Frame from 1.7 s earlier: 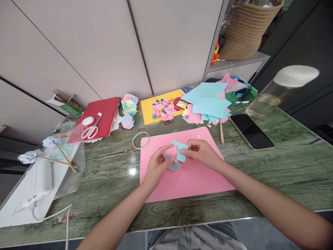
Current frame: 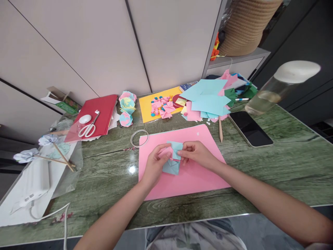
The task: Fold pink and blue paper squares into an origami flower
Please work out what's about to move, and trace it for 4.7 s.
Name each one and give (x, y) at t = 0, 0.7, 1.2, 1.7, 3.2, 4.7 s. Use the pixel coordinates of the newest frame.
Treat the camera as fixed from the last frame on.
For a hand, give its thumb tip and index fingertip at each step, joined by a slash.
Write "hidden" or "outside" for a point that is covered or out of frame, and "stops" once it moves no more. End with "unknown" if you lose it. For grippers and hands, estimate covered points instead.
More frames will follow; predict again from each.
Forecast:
right hand: (180, 154)/(183, 156) (179, 154)/(184, 158) (179, 154)/(184, 158) (180, 156)/(184, 159) (180, 151)/(180, 151) (181, 162)/(174, 162)

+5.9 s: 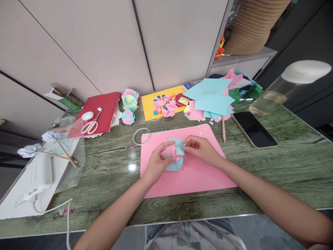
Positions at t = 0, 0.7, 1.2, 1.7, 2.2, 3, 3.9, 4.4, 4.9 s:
right hand: (184, 148)/(183, 147) (183, 150)/(185, 148) (183, 150)/(185, 147) (183, 151)/(186, 149) (183, 151)/(185, 150) (183, 151)/(185, 150) (183, 151)/(181, 142) (184, 152)/(180, 137) (183, 151)/(180, 137)

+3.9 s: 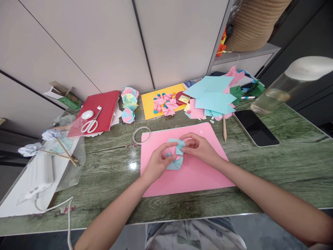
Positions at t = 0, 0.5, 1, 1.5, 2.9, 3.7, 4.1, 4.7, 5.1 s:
left hand: (179, 156)/(178, 144) (178, 156)/(178, 146) (178, 156)/(178, 145) (180, 158)/(180, 148) (179, 157)/(179, 146) (178, 155)/(178, 145) (178, 154)/(169, 137) (174, 153)/(172, 146) (176, 152)/(174, 145)
right hand: (183, 150)/(181, 141) (185, 151)/(181, 136) (183, 150)/(180, 136) (183, 152)/(179, 136) (183, 155)/(179, 133) (182, 154)/(179, 134) (183, 154)/(179, 133) (185, 152)/(178, 137) (180, 151)/(177, 147)

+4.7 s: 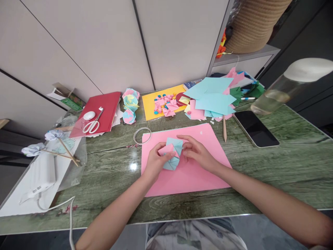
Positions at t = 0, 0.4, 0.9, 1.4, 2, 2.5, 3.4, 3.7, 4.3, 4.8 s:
left hand: (175, 153)/(172, 146) (176, 152)/(175, 145) (176, 155)/(173, 148) (174, 153)/(174, 155) (172, 148)/(175, 152) (169, 146)/(171, 151) (169, 146)/(171, 147) (171, 148)/(171, 153) stops
right hand: (185, 153)/(178, 138) (180, 151)/(177, 147) (180, 151)/(182, 152) (179, 152)/(181, 155) (178, 148)/(180, 154) (179, 148)/(181, 155) (179, 149)/(179, 153) (179, 151)/(177, 153) (178, 152)/(176, 154) (179, 153)/(178, 156)

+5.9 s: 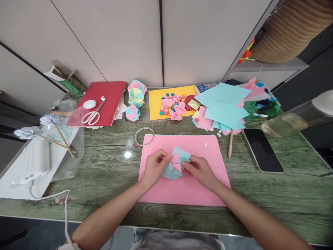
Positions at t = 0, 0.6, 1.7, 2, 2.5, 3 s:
pink and blue origami flower piece: (176, 163) (176, 164) (177, 166) (178, 166) (177, 167) (178, 170)
left hand: (171, 156)/(168, 162) (172, 156)/(170, 161) (175, 159)/(170, 161) (175, 160)/(170, 162) (180, 166)/(174, 160) (181, 168)/(179, 163)

